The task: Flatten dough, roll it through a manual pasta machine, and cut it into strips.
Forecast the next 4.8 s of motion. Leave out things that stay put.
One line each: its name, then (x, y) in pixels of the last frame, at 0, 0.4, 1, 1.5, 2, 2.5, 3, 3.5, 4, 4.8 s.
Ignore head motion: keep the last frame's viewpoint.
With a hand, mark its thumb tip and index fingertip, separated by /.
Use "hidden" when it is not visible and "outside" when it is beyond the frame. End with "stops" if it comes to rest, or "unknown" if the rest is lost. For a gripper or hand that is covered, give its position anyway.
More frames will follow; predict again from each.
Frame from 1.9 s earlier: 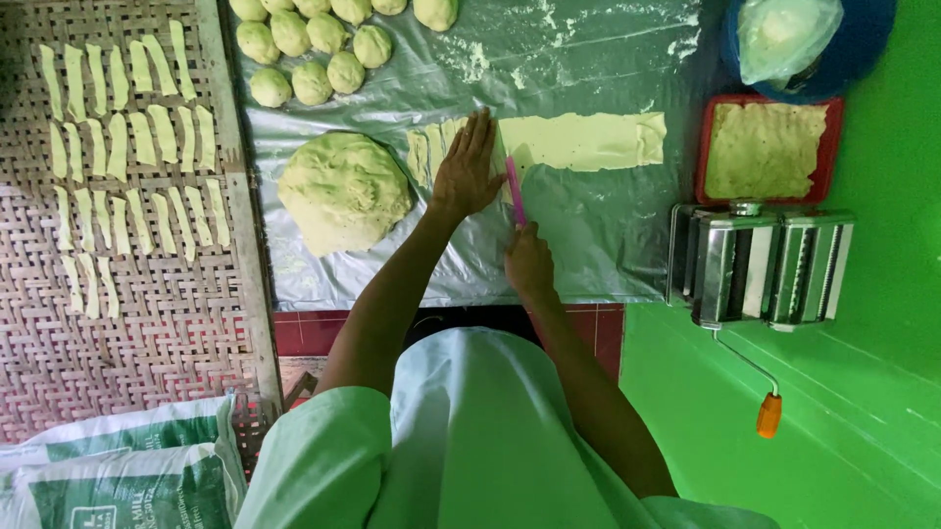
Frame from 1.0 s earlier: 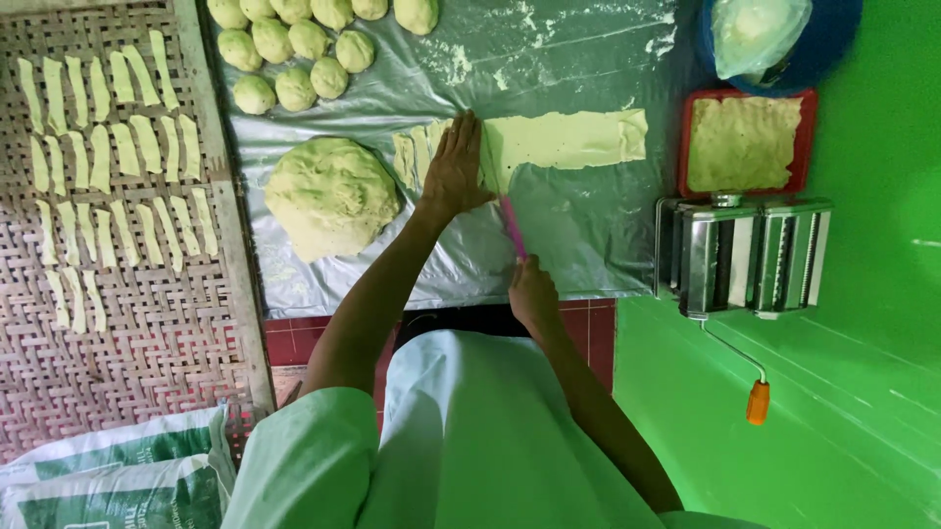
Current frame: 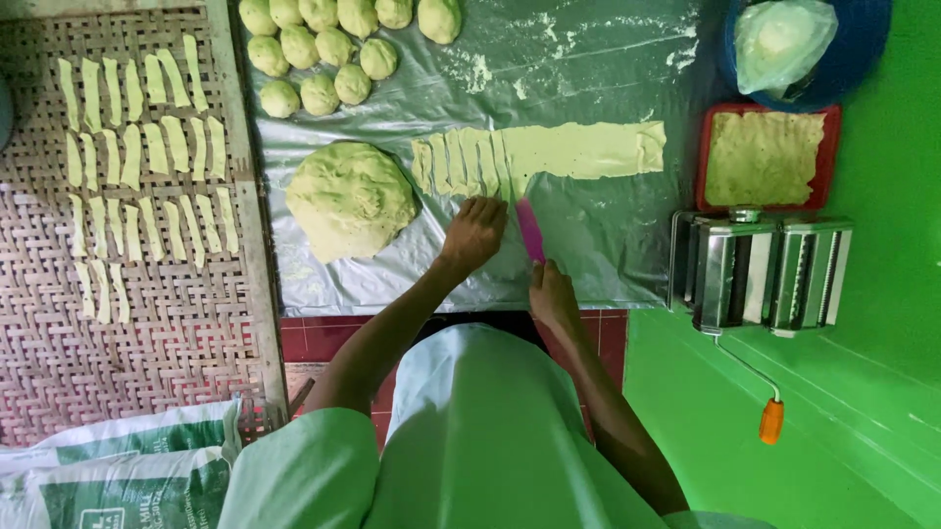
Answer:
pink plastic dough scraper: (532, 238) (536, 233) (520, 149) (519, 153) (524, 178) (531, 208) (541, 249) (562, 229) (575, 234) (575, 234)
thin yellow dough strip: (440, 163) (440, 163) (440, 163) (440, 163) (440, 163) (440, 163) (440, 163) (440, 163) (431, 167) (400, 156)
left hand: (503, 219)/(504, 211) (498, 208)/(498, 207) (509, 152)/(510, 127) (512, 154)/(510, 129) (513, 158)/(508, 127) (513, 161)/(510, 129) (510, 147)/(511, 123) (397, 136)/(398, 115) (401, 152)/(394, 135) (407, 155)/(401, 148)
right hand: (539, 264)/(539, 280) (539, 258)/(541, 275) (522, 177)/(524, 191) (519, 185)/(523, 196) (527, 217)/(531, 222) (529, 244)/(536, 252) (542, 272)/(544, 287) (568, 251)/(587, 244) (431, 170)/(428, 156) (404, 157)/(406, 149)

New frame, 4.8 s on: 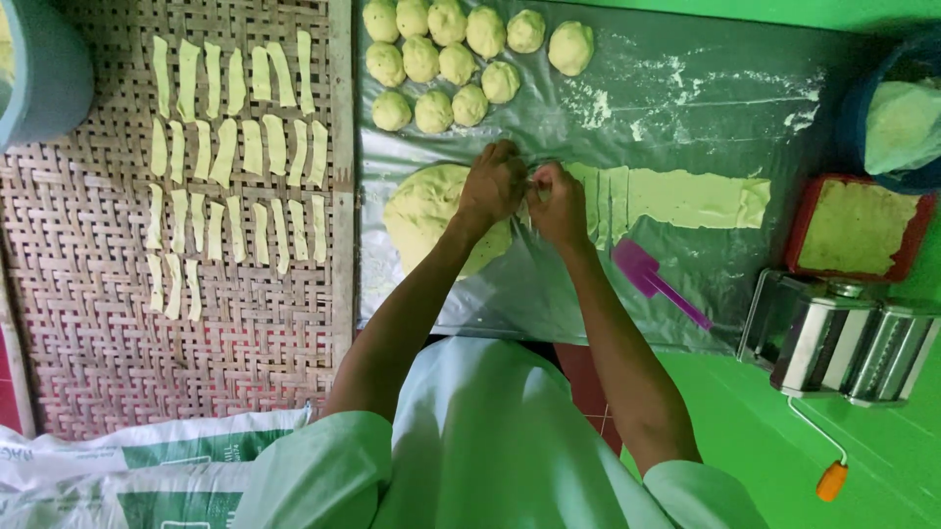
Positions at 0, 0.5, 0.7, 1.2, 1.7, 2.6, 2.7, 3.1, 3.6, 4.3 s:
thin yellow dough strip: (535, 188) (543, 211) (547, 234) (540, 375) (365, 414) (232, 299) (230, 294) (233, 291) (225, 296) (246, 296)
thin yellow dough strip: (523, 198) (519, 186) (515, 216) (425, 357) (349, 430) (226, 329) (220, 325) (209, 328) (199, 338) (227, 375)
left hand: (529, 184)/(521, 175) (520, 186)/(523, 178) (506, 203)/(511, 200) (412, 360)/(414, 343) (354, 437)/(350, 419) (223, 320)/(216, 328) (218, 316)/(212, 325) (208, 319)/(200, 330) (199, 322)/(189, 344) (205, 379)/(192, 366)
right hand: (529, 186)/(535, 180) (546, 208)/(546, 194) (546, 233)/(545, 219) (541, 397)/(535, 373) (341, 435)/(333, 417) (197, 299)/(194, 283) (198, 295)/(194, 281) (214, 283)/(206, 279) (207, 284)/(198, 282) (214, 373)/(213, 363)

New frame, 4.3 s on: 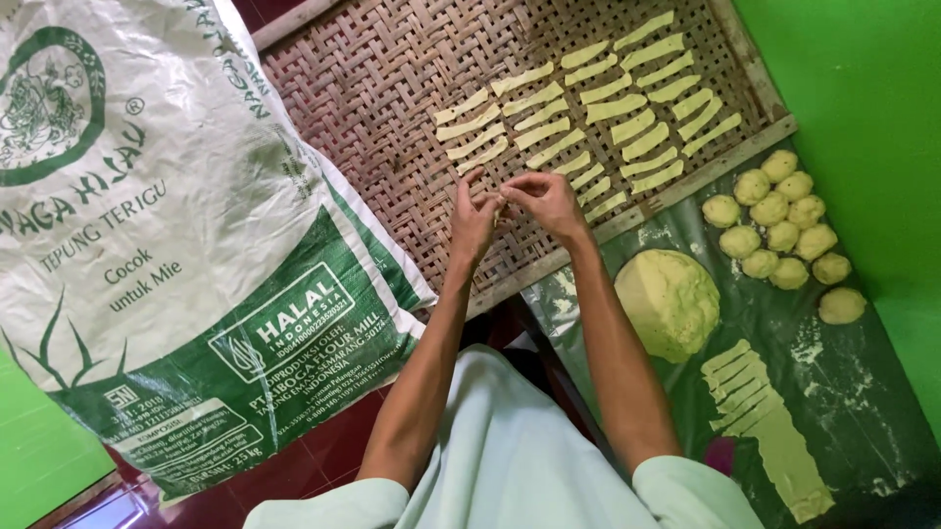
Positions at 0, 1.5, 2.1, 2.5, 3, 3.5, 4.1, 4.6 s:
thin yellow dough strip: (497, 206) (514, 167) stops
left hand: (505, 196)/(486, 169) (492, 182)/(490, 174) (502, 188)/(498, 183) (506, 187)/(501, 185) (489, 174)/(489, 170) (494, 175)/(486, 173) (496, 191)/(489, 182) (699, 341)/(708, 326)
right hand: (502, 197)/(503, 188) (531, 153)/(532, 148) (530, 150)/(532, 145) (531, 149)/(532, 144) (531, 149)/(533, 145) (531, 154)/(535, 151) (539, 229)/(533, 223) (710, 377)/(716, 367)

